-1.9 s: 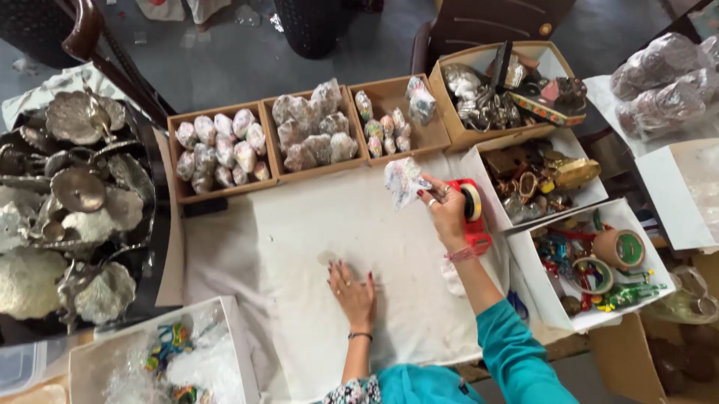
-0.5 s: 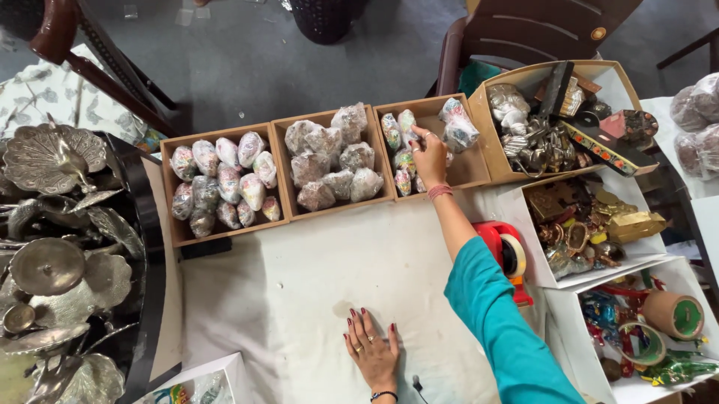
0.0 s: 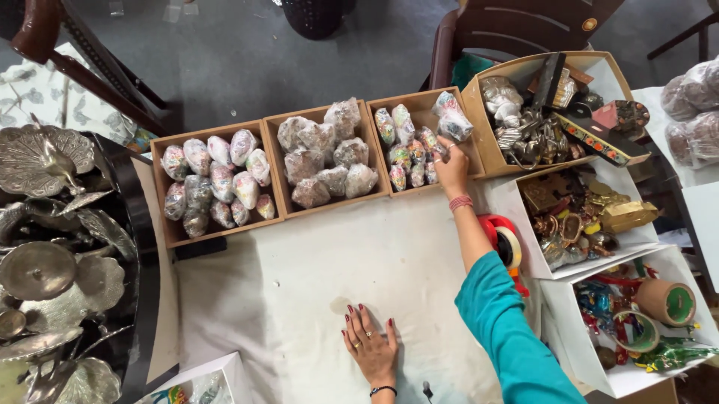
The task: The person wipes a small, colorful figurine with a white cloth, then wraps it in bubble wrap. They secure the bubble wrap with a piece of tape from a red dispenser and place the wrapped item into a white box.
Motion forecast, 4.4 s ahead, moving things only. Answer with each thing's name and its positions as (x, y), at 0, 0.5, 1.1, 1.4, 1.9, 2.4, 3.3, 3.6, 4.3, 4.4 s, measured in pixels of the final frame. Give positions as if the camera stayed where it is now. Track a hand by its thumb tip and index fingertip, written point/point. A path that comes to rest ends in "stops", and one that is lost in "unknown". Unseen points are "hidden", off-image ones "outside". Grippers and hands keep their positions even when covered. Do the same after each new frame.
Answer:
left hand: (389, 321)/(360, 307) (389, 321)/(361, 306) (390, 320)/(362, 306) (391, 322)/(363, 308) (394, 320)/(366, 307) (401, 329)/(377, 313) (422, 385)/(422, 374) (391, 372)/(393, 362) (395, 379)/(400, 366) (398, 378)/(403, 366)
right hand: (436, 154)/(439, 138) (427, 154)/(428, 140) (421, 146)/(432, 131) (404, 138)/(405, 126) (407, 173)/(431, 149) (430, 381)/(436, 354) (599, 342)/(603, 332) (586, 318)/(613, 300) (570, 306)/(601, 297) (575, 305)/(596, 298)

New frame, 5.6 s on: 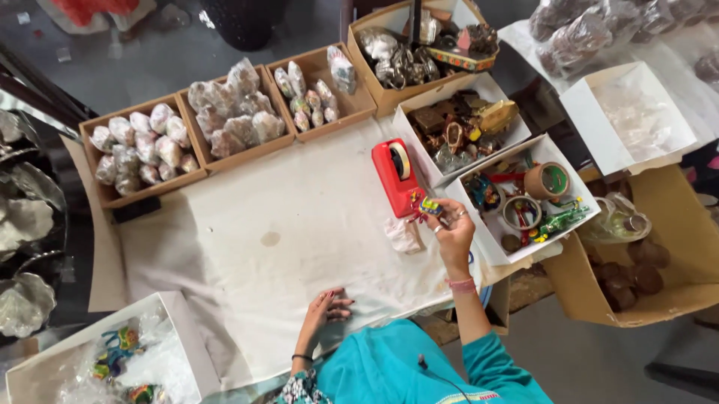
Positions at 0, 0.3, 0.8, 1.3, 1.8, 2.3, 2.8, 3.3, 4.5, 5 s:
colorful red camel figurine: (426, 206) (419, 219) (326, 240) (305, 242) (294, 223) (279, 196) (253, 208) (256, 206) (276, 208) (271, 210)
small white cloth: (402, 235) (402, 235) (402, 235) (347, 239) (254, 212) (262, 185) (294, 200) (305, 194) (265, 213) (268, 212)
left hand: (330, 292)/(342, 290) (330, 290)/(341, 288) (321, 242)/(330, 236) (304, 249)/(301, 236) (273, 219)/(273, 207) (279, 208)/(285, 196) (246, 225)/(245, 208) (249, 223)/(246, 205) (276, 223)/(276, 206) (273, 223)/(269, 208)
right hand: (427, 217)/(438, 201) (422, 228)/(430, 213) (357, 251)/(360, 233) (357, 241)/(356, 226) (273, 221)/(259, 199) (295, 190)/(281, 174) (317, 194)/(304, 185) (326, 201)/(315, 193) (288, 218)/(275, 203) (280, 222)/(276, 208)

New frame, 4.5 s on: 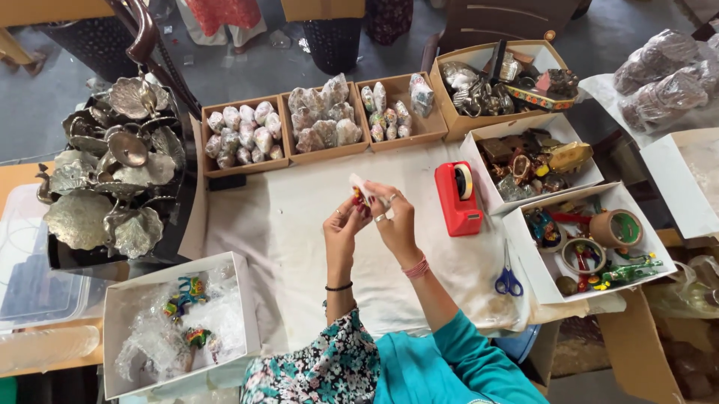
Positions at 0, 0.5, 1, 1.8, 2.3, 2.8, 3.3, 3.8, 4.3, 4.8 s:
colorful red camel figurine: (358, 196) (355, 197) (366, 195) (374, 190) (362, 191) (359, 198) (358, 194) (355, 193) (360, 200) (354, 203)
small white cloth: (362, 187) (364, 187) (366, 182) (382, 185) (365, 178) (370, 190) (376, 201) (378, 202) (378, 204) (368, 189)
left hand: (357, 209)/(359, 195) (355, 207)/(353, 195) (369, 211)/(363, 193) (376, 206)/(371, 188) (364, 207)/(360, 192) (352, 209)/(349, 194) (351, 208)/(348, 195) (349, 209)/(345, 198) (354, 213)/(344, 194) (357, 212)/(345, 201)
right hand: (373, 201)/(366, 185) (366, 202)/(366, 189) (380, 202)/(372, 181) (387, 198)/(384, 190) (378, 195)/(373, 178) (380, 194)/(377, 185) (382, 197)/(377, 188) (379, 196)/(377, 191) (380, 205)/(380, 193) (374, 203)/(370, 190)

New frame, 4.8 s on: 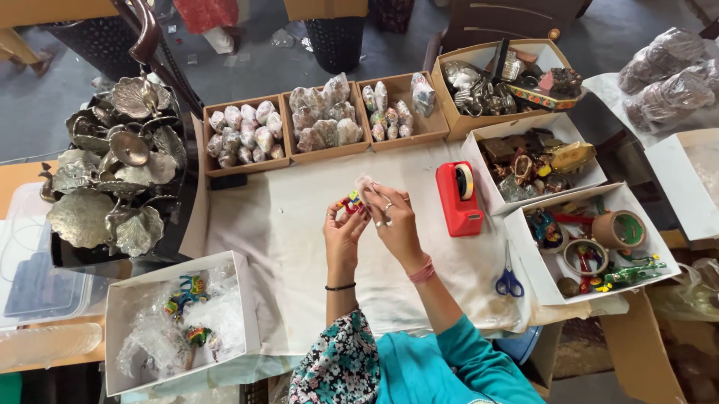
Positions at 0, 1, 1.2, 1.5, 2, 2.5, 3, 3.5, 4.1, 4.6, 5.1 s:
colorful red camel figurine: (354, 203) (357, 200) (348, 198) (361, 199) (359, 200) (354, 197) (351, 198) (369, 209) (372, 210) (374, 208) (367, 206)
small white cloth: (367, 189) (373, 216) (379, 187) (378, 202) (379, 209) (373, 200) (381, 198) (384, 200) (387, 199) (384, 201) (379, 201)
left hand: (357, 212)/(346, 201) (363, 208)/(353, 188) (356, 207)/(344, 188) (358, 209)/(351, 189) (355, 210)/(352, 195) (353, 208)/(346, 192) (347, 207)/(341, 193) (371, 217)/(368, 201) (371, 219)/(367, 200) (369, 218)/(367, 200) (364, 218)/(359, 200)
right hand: (373, 203)/(369, 190) (376, 212)/(372, 204) (392, 196)/(386, 188) (380, 201)/(378, 193) (378, 198)/(377, 199) (368, 208)/(371, 197) (386, 203)/(386, 196) (387, 195)/(386, 189) (398, 193)/(392, 192) (396, 196)/(388, 195) (389, 196)/(381, 196)

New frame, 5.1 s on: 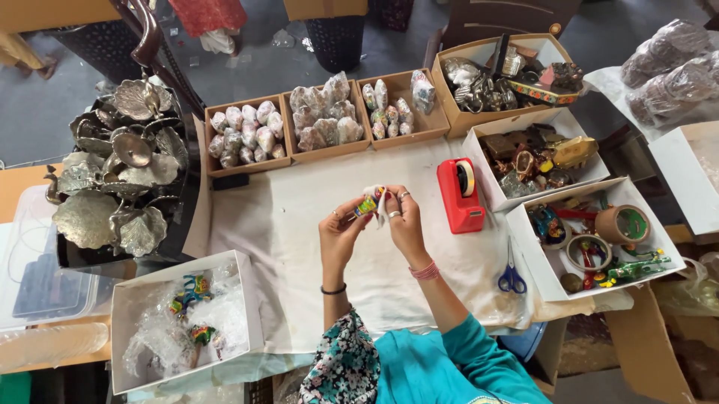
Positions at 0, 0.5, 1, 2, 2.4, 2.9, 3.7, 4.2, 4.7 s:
small white cloth: (379, 200) (388, 194) (381, 203) (375, 206) (388, 194) (381, 202) (380, 209) (400, 200) (377, 210)
left hand: (364, 217)/(359, 199) (356, 210)/(349, 194) (364, 218)/(359, 200) (355, 215)/(352, 202) (349, 212)/(345, 198) (363, 214)/(355, 203) (351, 210)/(342, 197) (367, 212)/(362, 197) (355, 210)/(353, 195)
right hand: (389, 194)/(381, 194) (391, 196)/(395, 189) (381, 201)/(380, 193) (379, 210)/(373, 199) (403, 194)/(403, 187) (381, 201)/(381, 197) (376, 203)/(374, 199) (417, 191)/(400, 196) (375, 207)/(373, 200)

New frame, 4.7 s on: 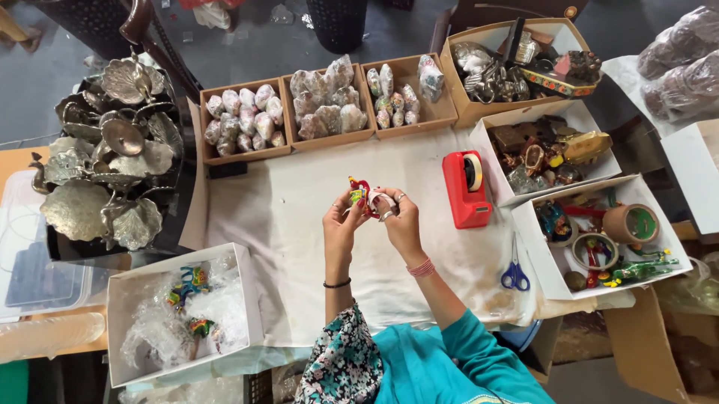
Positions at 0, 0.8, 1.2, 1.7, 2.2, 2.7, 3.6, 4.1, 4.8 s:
small white cloth: (380, 203) (390, 196) (388, 200) (391, 193) (375, 187) (369, 188) (360, 190) (356, 186) (368, 180)
left hand: (356, 203)/(354, 187) (362, 204)/(352, 202) (365, 205)/(354, 200) (355, 200)/(349, 196) (370, 205)/(362, 190) (376, 209)/(367, 194) (367, 205)/(348, 192) (361, 204)/(344, 193) (356, 200)/(349, 189)
right hand: (378, 200)/(376, 193) (397, 191)/(389, 189) (392, 192)/(381, 189) (399, 191)/(390, 189) (389, 192)/(386, 183) (381, 202)/(369, 185) (375, 200)/(362, 182) (370, 197)/(355, 178) (374, 185)/(371, 174)

